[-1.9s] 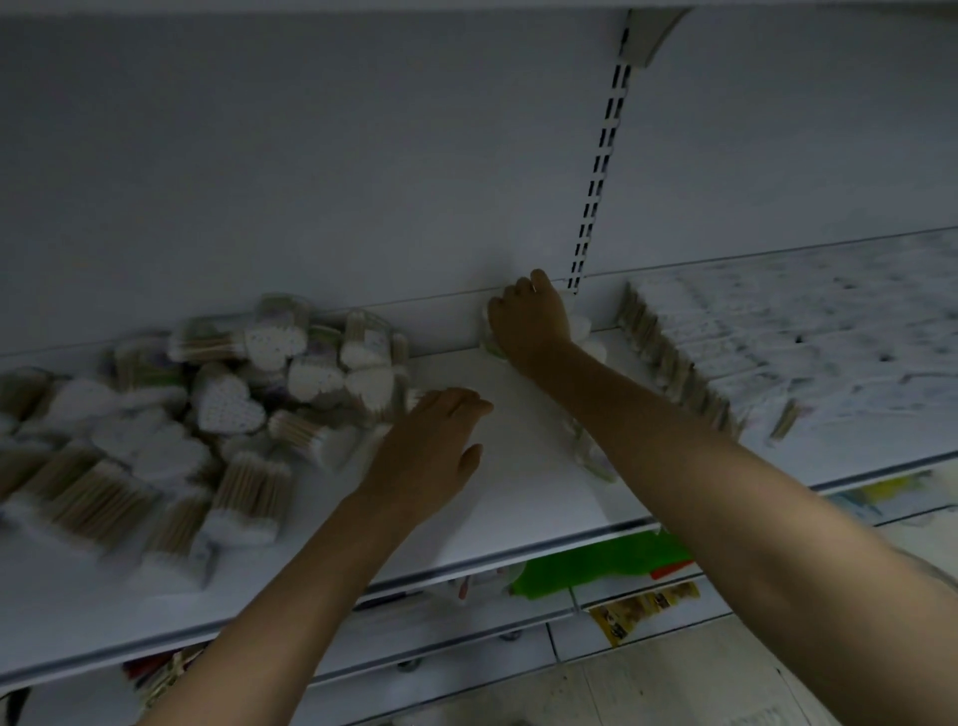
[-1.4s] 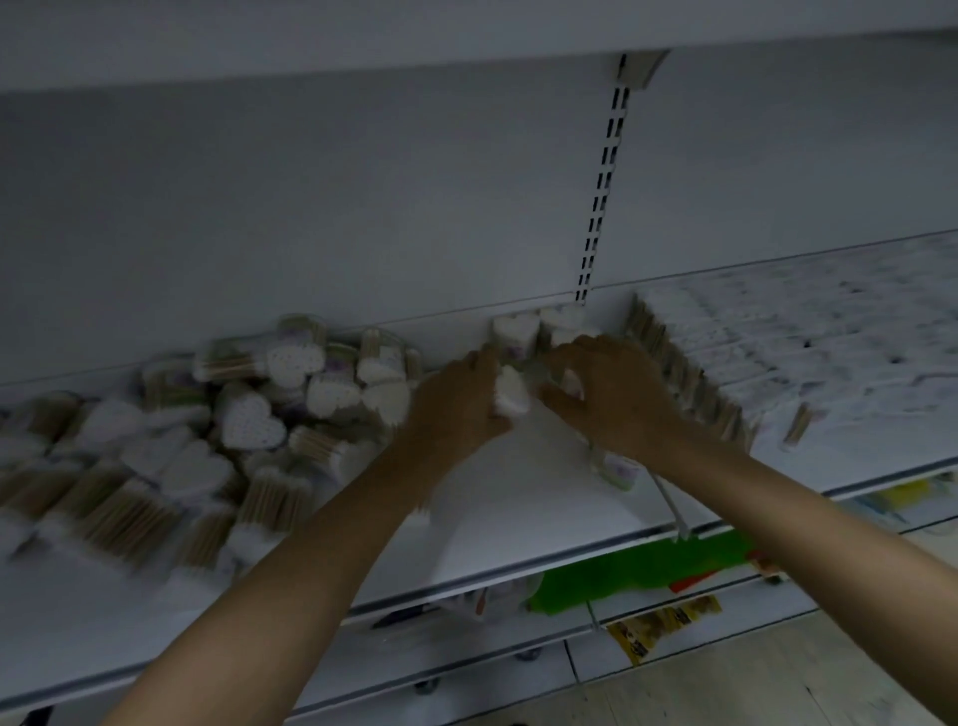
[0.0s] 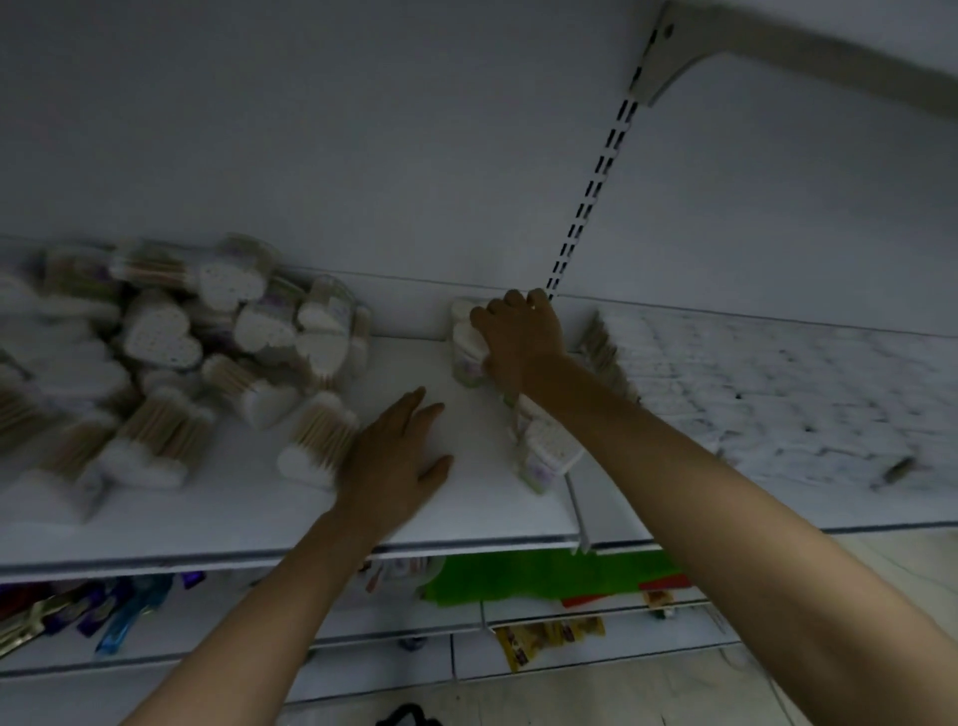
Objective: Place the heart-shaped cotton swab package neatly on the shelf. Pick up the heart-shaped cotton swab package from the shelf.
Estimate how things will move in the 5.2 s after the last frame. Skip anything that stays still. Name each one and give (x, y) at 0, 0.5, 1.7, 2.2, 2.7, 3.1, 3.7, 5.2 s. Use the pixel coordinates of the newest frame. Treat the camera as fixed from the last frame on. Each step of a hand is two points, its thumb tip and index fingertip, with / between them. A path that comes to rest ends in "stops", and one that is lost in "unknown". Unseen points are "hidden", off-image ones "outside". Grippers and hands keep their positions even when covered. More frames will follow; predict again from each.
heart-shaped cotton swab package: (317, 439) (317, 439) (393, 453) (383, 445) (471, 385) (470, 375) (482, 369) (482, 369)
heart-shaped cotton swab package: (322, 356) (322, 356) (322, 356) (322, 356) (322, 356) (322, 356) (321, 355) (483, 406)
left hand: (452, 456)/(437, 410) (447, 476)/(453, 460) (419, 490)/(380, 436) (416, 473)/(370, 427) (429, 486)/(387, 437) (429, 475)/(379, 408) (289, 448)/(258, 400) (481, 466)/(451, 405)
right hand: (468, 355)/(474, 304) (450, 374)/(457, 323) (370, 450)/(386, 403) (398, 446)/(392, 430) (504, 390)/(494, 409) (499, 394)/(493, 391) (322, 391)/(313, 348) (489, 452)/(489, 428)

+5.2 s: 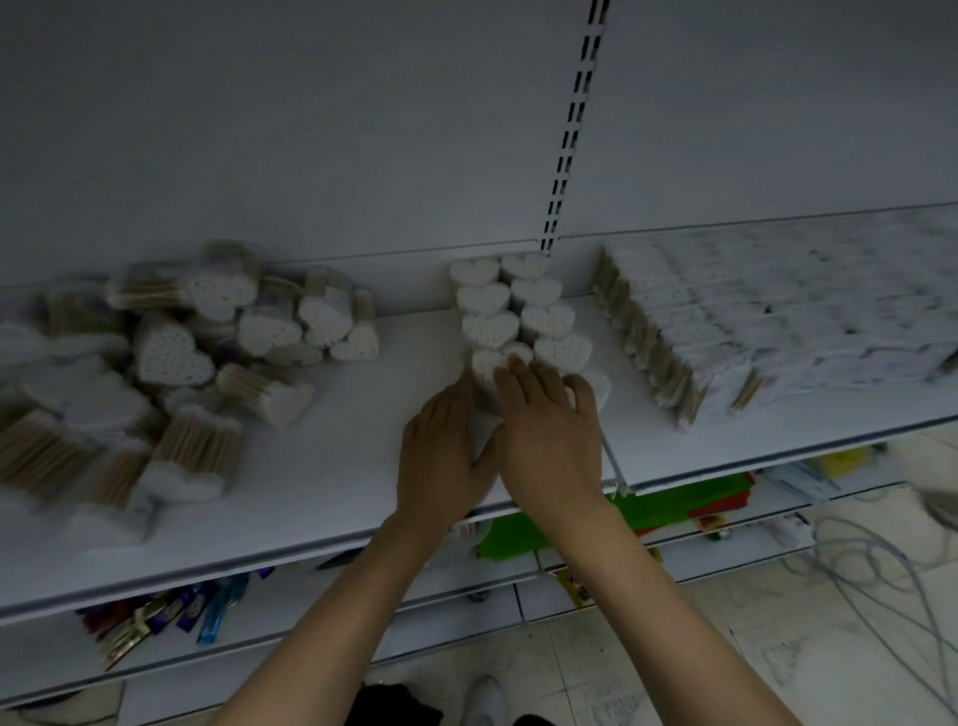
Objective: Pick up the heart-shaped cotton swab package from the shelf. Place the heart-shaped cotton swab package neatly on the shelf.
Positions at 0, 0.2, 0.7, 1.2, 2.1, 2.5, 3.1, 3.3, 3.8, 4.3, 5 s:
heart-shaped cotton swab package: (193, 454) (193, 454) (193, 454) (174, 466) (289, 476) (404, 443) (516, 404) (514, 404) (520, 409) (517, 411) (514, 416)
left hand: (505, 430)/(466, 375) (504, 436)/(473, 370) (454, 422)/(422, 375) (133, 556)/(123, 540) (319, 506)/(274, 450) (428, 444)/(393, 407) (543, 441)/(482, 362) (546, 431)/(481, 366) (553, 451)/(483, 349) (550, 456)/(464, 355) (275, 495)/(219, 441)
right hand: (509, 416)/(507, 391) (504, 405)/(507, 388) (465, 414)/(461, 387) (169, 505)/(150, 419) (251, 488)/(254, 439) (410, 471)/(409, 444) (536, 430)/(528, 428) (534, 428)/(525, 429) (603, 369)/(615, 346) (594, 371)/(585, 354) (257, 434)/(276, 390)

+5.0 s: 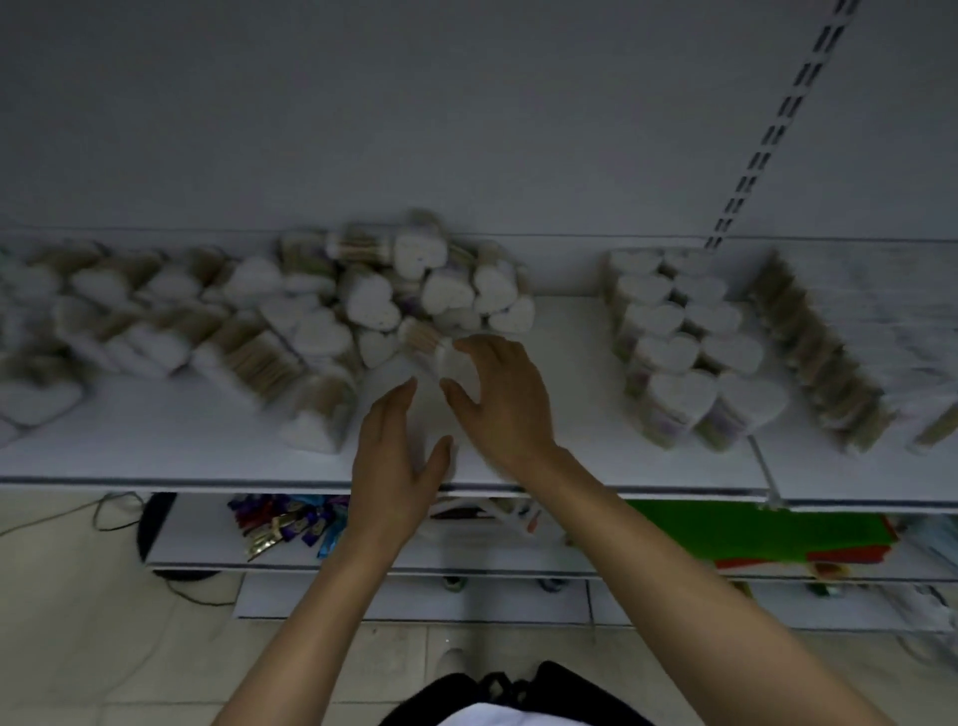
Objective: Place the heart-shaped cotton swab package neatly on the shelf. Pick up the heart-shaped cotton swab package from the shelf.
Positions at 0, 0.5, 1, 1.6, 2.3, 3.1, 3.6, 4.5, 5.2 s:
heart-shaped cotton swab package: (434, 349) (499, 371) (520, 379) (587, 280) (589, 269) stops
heart-shaped cotton swab package: (319, 409) (319, 409) (319, 409) (319, 409) (319, 409) (378, 412) (464, 398) (581, 303) (594, 292)
left hand: (448, 437)/(409, 381) (509, 410)/(482, 345) (539, 397)/(513, 360) (578, 379)/(535, 321) (477, 366)/(468, 344) (391, 440)/(355, 379) (485, 416)/(459, 369) (571, 403)/(530, 335) (486, 388)/(448, 346)
right hand: (443, 381)/(458, 346) (475, 371)/(500, 327) (534, 385)/(540, 371) (582, 292)/(586, 246) (488, 288)/(489, 286) (380, 397)/(384, 405) (458, 394)/(471, 373) (603, 342)/(598, 319) (490, 313)/(487, 257)

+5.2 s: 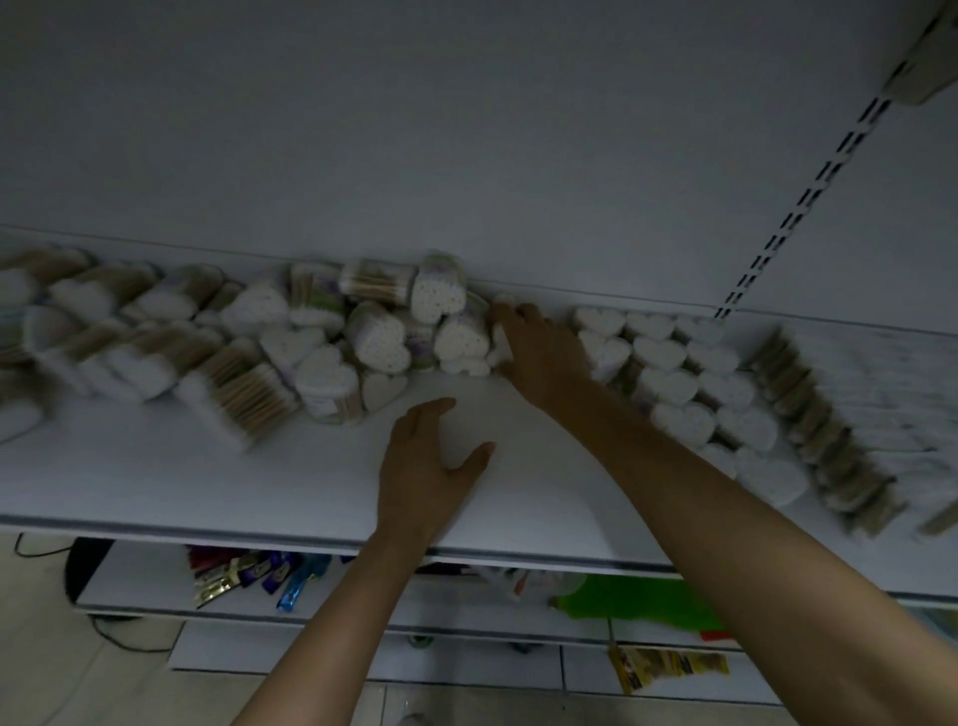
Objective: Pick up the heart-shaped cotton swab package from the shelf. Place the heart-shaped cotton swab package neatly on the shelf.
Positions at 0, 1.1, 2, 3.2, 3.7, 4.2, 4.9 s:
heart-shaped cotton swab package: (504, 332) (601, 396) (611, 381) stops
heart-shaped cotton swab package: (528, 359) (528, 359) (525, 348) (587, 452) (613, 429) (622, 421) (622, 421)
left hand: (492, 442)/(454, 393) (595, 469)/(554, 385) (528, 450)/(482, 397) (609, 482)/(576, 434) (619, 486)/(584, 390) (537, 458)/(515, 403) (445, 451)/(408, 394)
right hand: (497, 361)/(499, 304) (609, 434)/(600, 405) (531, 371)/(520, 334) (599, 470)/(594, 438) (624, 448)/(615, 426) (529, 426)/(528, 406) (434, 310)/(435, 255)

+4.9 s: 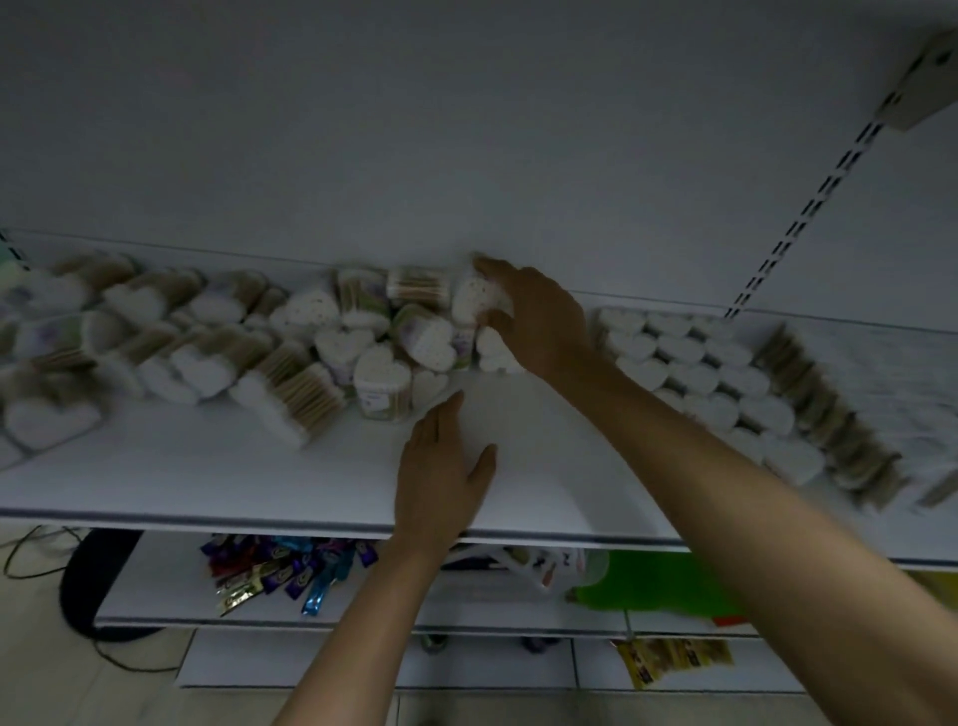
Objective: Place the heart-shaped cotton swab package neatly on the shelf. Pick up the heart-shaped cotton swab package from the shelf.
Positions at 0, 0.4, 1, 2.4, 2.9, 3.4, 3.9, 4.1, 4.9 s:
heart-shaped cotton swab package: (481, 296) (506, 447) (591, 473) (728, 435) (682, 442) stops
heart-shaped cotton swab package: (497, 344) (497, 344) (497, 344) (497, 344) (497, 344) (508, 325) (532, 389) (554, 439) (561, 369)
left hand: (493, 441)/(455, 389) (531, 475)/(495, 409) (598, 512)/(570, 435) (664, 488)/(594, 389) (520, 426)/(477, 374) (532, 423)/(472, 361) (546, 428)/(507, 384) (548, 449)/(529, 446) (574, 439)/(516, 368)
right hand: (481, 309)/(480, 258) (516, 436)/(544, 474) (578, 489)/(606, 439) (662, 430)/(679, 390) (513, 331)/(526, 278) (510, 344)/(510, 291) (532, 372)/(573, 417) (547, 407)/(570, 397) (563, 383)/(553, 343)

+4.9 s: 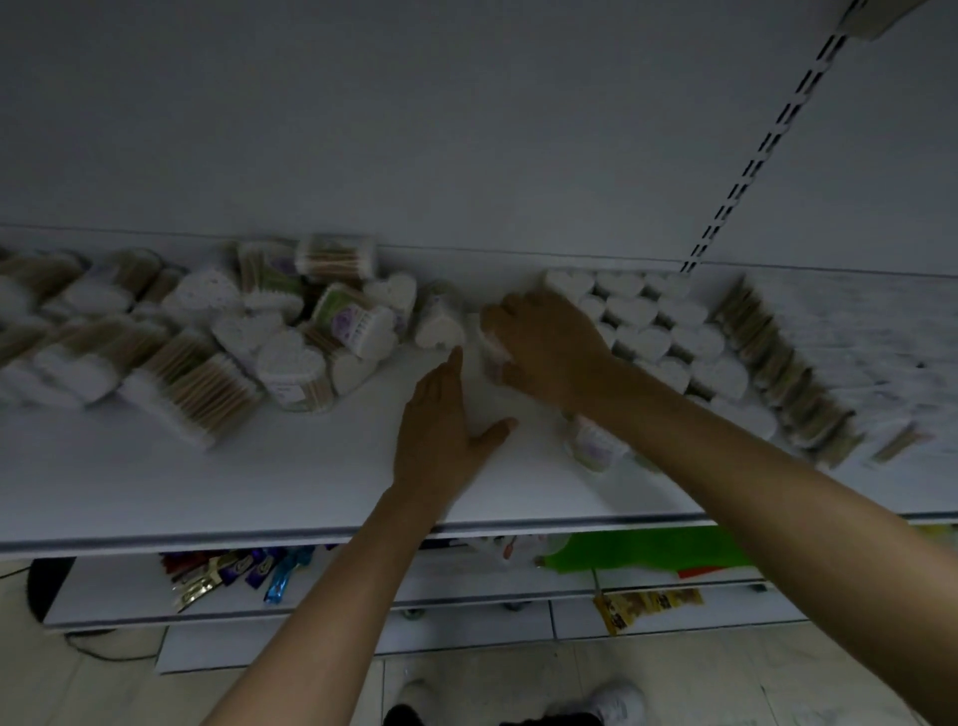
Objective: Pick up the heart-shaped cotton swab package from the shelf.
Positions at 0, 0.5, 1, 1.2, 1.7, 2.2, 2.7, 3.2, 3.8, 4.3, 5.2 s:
heart-shaped cotton swab package: (495, 344) (506, 288) (521, 282) stops
heart-shaped cotton swab package: (439, 320) (439, 320) (439, 338) (471, 381) (505, 340) (527, 312) stops
heart-shaped cotton swab package: (353, 320) (353, 320) (353, 320) (353, 320) (353, 320) (353, 320) (383, 337) (486, 411) (540, 342) (530, 346) (530, 346)
heart-shaped cotton swab package: (335, 257) (335, 257) (335, 257) (335, 257) (335, 257) (335, 257) (335, 257) (335, 257) (335, 257) (335, 257) (443, 423)
left hand: (515, 418)/(451, 344) (456, 391)/(415, 343) (484, 386)/(414, 334) (493, 410)/(456, 360) (508, 415)/(447, 339) (409, 418)/(387, 398) (422, 417)/(369, 380) (500, 429)/(479, 397) (533, 412)/(491, 341) (406, 431)/(376, 399) (469, 441)/(433, 384)
right hand: (499, 359)/(488, 315) (494, 288)/(494, 260) (443, 329)/(473, 342) (474, 356)/(512, 357) (518, 350)/(506, 317) (399, 342)/(400, 272) (398, 369)/(399, 315) (511, 446)/(506, 435) (535, 388)/(530, 386) (425, 333)/(434, 292) (453, 430)/(459, 408)

